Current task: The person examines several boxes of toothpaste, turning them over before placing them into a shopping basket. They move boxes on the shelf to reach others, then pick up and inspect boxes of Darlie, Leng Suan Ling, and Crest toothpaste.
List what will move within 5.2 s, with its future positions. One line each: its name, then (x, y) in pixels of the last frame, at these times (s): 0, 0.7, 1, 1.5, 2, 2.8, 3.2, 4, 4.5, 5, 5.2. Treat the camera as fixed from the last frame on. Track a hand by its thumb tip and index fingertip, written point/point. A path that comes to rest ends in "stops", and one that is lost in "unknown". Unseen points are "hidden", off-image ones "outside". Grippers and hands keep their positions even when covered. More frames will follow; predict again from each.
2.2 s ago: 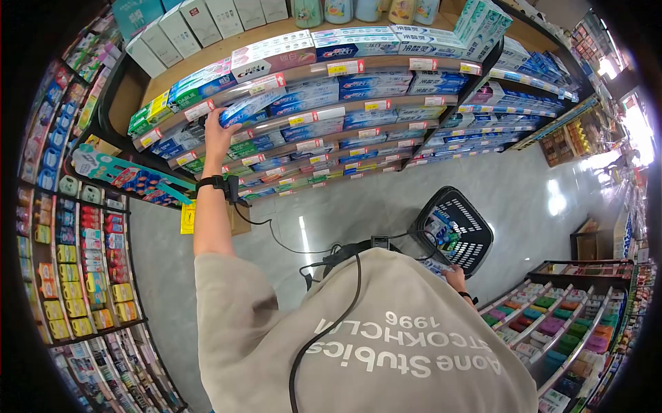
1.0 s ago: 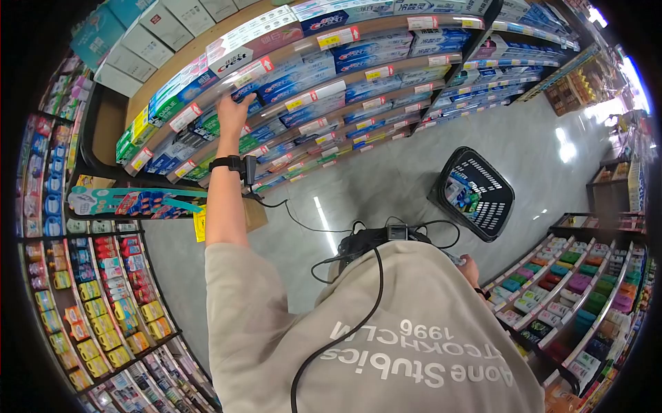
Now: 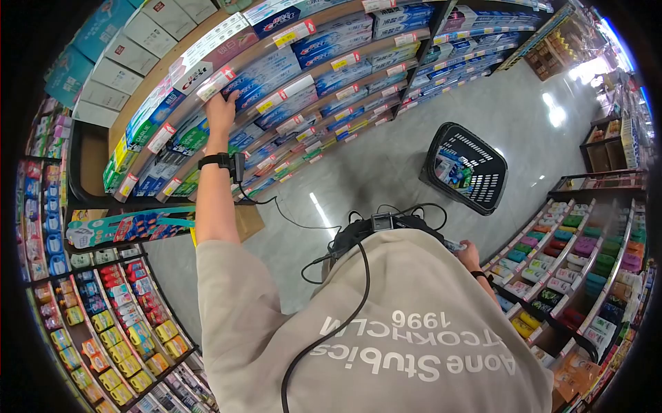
white Leng Suan Ling toothpaste box: (454, 246) (452, 249) (453, 243) (455, 236) (454, 229) (452, 214) (453, 221) (445, 212) (447, 220) (443, 213) (442, 212)
left hand: (236, 91)/(223, 83) (238, 90)/(226, 86) (236, 89)/(224, 86) (257, 116)/(233, 111) (330, 134)/(329, 122) (345, 89)/(343, 69) (342, 78)/(333, 61) (329, 72)/(313, 63) (342, 76)/(333, 75) (341, 76)/(336, 72) (341, 72)/(339, 66)
right hand: (456, 253)/(461, 243) (453, 255)/(459, 245) (453, 249)/(459, 240) (457, 242)/(463, 233) (463, 235)/(466, 228) (462, 219)/(464, 212) (462, 226)/(464, 219) (453, 218)/(456, 212) (459, 225)/(460, 218) (455, 218)/(455, 210) (454, 217)/(454, 209)

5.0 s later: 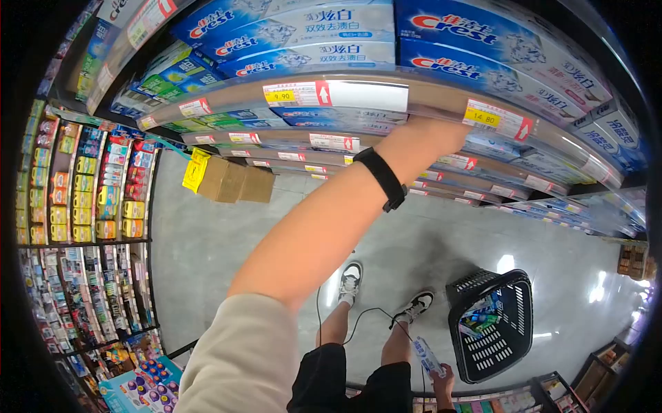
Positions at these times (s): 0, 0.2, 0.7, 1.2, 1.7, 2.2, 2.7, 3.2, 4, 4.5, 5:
white Leng Suan Ling toothpaste box: (428, 357) (429, 355) (427, 349) (420, 342) (420, 340) (417, 336) (414, 332) (414, 335) (411, 332) (416, 334) (453, 355)
left hand: (467, 132)/(464, 118) (471, 127)/(475, 113) (477, 121)/(478, 105) (474, 122)/(478, 107) (475, 123)/(484, 101) (471, 134)/(479, 119) (469, 133)/(477, 115) (472, 134)/(477, 117) (457, 137)/(465, 122) (454, 136)/(466, 105) (407, 300)/(430, 270)
right hand: (432, 373)/(441, 366) (432, 371)/(442, 363) (431, 365)/(440, 356) (426, 358)/(435, 347) (424, 355)/(436, 346) (420, 351)/(432, 343) (418, 347)/(430, 339) (418, 350)/(430, 341) (414, 347)/(425, 340) (415, 347)/(426, 342) (462, 381)/(468, 369)

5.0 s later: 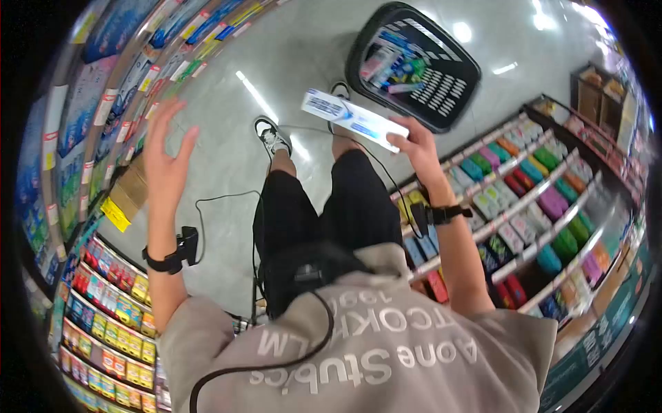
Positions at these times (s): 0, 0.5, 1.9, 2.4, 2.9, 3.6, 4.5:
white Leng Suan Ling toothpaste box: (355, 120) (236, 348) outside hidden hidden (472, 393) (565, 362)
left hand: (197, 133)/(180, 98) (191, 351)/(112, 325) (220, 410)/(146, 408) unknown
right hand: (391, 139)/(391, 123) (349, 350)/(322, 305) unknown

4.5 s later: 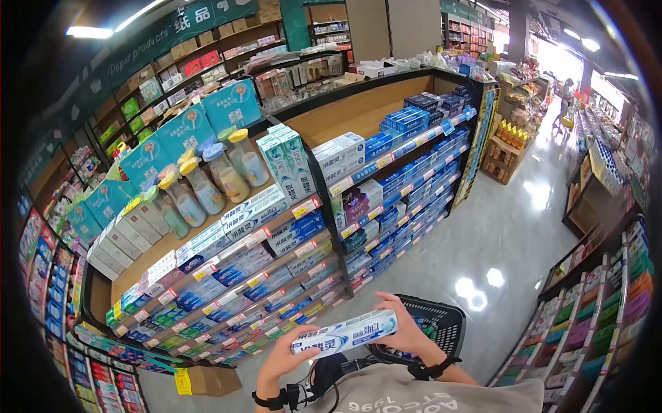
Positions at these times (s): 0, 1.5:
white Leng Suan Ling toothpaste box: (344, 335) (329, 343)
left hand: (319, 351)/(317, 330) (306, 364)/(298, 347)
right hand: (372, 339)/(377, 307) (357, 344)/(350, 309)

